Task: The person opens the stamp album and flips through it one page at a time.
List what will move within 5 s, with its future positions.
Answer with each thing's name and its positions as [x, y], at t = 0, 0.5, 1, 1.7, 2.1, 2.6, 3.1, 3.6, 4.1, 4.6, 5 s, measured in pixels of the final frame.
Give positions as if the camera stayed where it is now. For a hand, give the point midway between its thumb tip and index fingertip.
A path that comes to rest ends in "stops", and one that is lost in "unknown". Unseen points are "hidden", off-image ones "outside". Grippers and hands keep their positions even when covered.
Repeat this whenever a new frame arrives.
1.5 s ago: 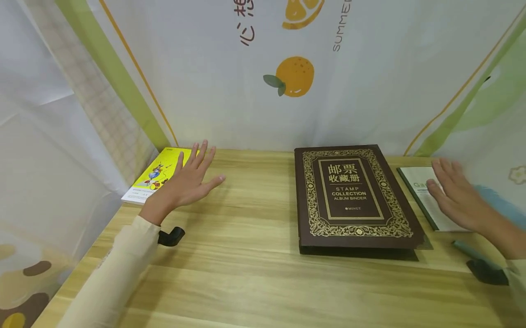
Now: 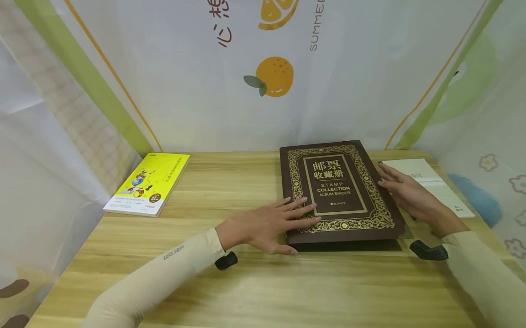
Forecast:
brown stamp album binder: [336, 191] [337, 190] [335, 185] [328, 181] [321, 183] [325, 185] [319, 186] [314, 188] [312, 191] [288, 189] [280, 190]
right hand: [380, 171] [380, 170] [375, 144] [353, 122] [330, 113] [324, 110] [317, 124] [327, 211] [331, 224] [330, 224] unknown

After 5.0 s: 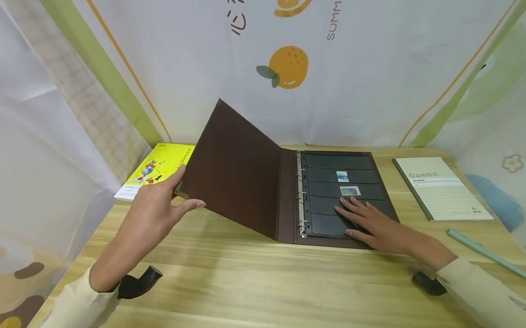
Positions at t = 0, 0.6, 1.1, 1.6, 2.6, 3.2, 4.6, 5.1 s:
left hand: [196, 187] [181, 215] [185, 223] [187, 230] [273, 223] stops

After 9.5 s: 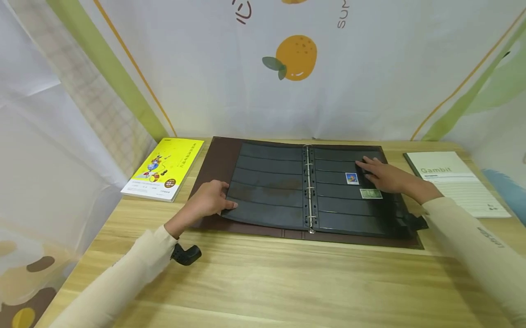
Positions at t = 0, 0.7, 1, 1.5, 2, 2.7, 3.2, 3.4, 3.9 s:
left hand: [231, 195] [243, 204] [277, 206] [287, 211] [287, 211] unknown
right hand: [362, 169] [363, 169] [364, 162] [370, 158] [371, 155] [371, 153] [373, 149] [372, 150] [381, 144]

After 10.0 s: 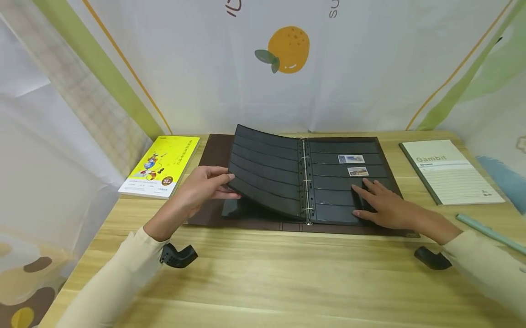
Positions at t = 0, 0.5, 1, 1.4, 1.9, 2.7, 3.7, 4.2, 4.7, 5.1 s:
left hand: [230, 175] [224, 193] [228, 210] [268, 203] [283, 201] unknown
right hand: [354, 201] [353, 201] [354, 200] [356, 193] [370, 156] [367, 152] [388, 160] [392, 153] [390, 145] [385, 132]

